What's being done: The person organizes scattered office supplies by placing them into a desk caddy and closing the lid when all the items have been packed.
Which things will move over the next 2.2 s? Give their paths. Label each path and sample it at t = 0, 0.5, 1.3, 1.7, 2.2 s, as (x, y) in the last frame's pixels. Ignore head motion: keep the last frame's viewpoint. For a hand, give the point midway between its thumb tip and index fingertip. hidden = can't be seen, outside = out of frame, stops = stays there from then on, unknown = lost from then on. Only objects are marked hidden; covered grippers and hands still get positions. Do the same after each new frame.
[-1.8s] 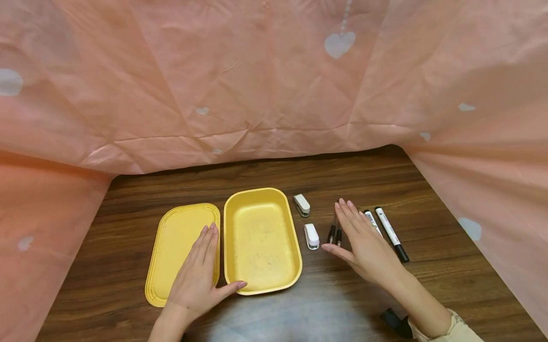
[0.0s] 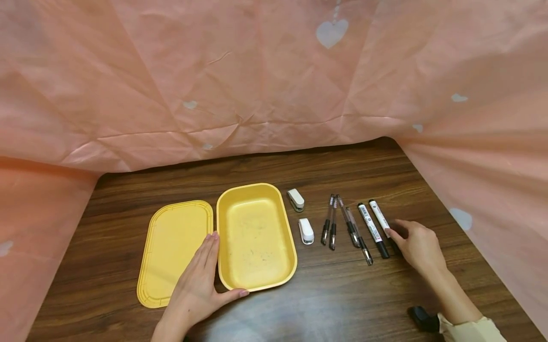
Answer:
white marker with black cap: (384, 225) (383, 225) (385, 201) (363, 176) (318, 156)
right hand: (396, 226) (395, 233) (396, 210) (373, 184) (331, 167)

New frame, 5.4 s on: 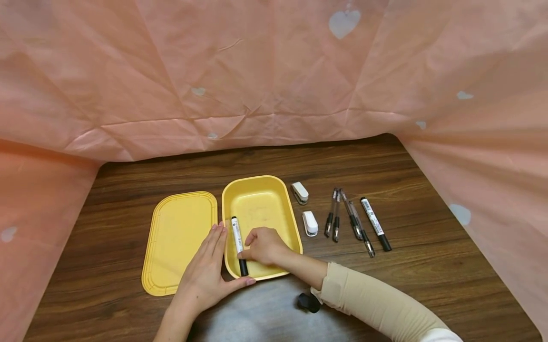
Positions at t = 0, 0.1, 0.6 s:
right hand: (247, 253) (247, 250) (252, 227)

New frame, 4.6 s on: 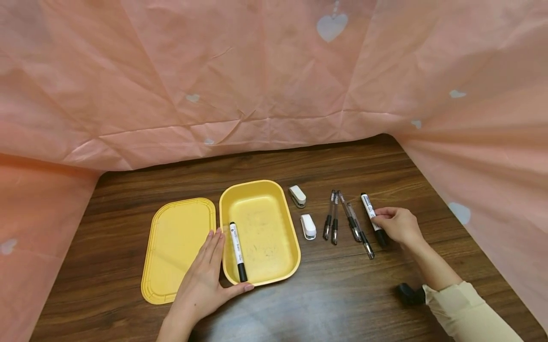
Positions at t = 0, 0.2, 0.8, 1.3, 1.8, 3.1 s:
white marker with black cap: (374, 219) (370, 209) (329, 190) (286, 185) (256, 217) (248, 251)
right hand: (377, 216) (374, 206) (334, 187) (291, 183) (260, 215) (252, 250)

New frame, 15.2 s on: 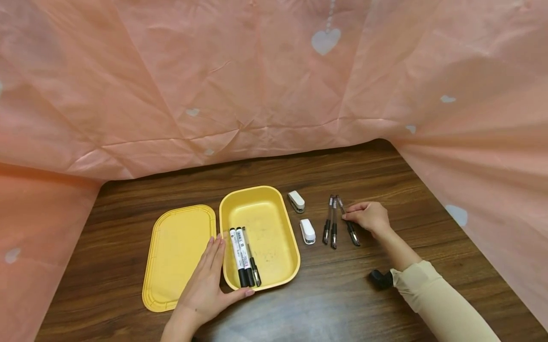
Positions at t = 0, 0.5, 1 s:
clear pen with black grip: (348, 220) (348, 220) (342, 211)

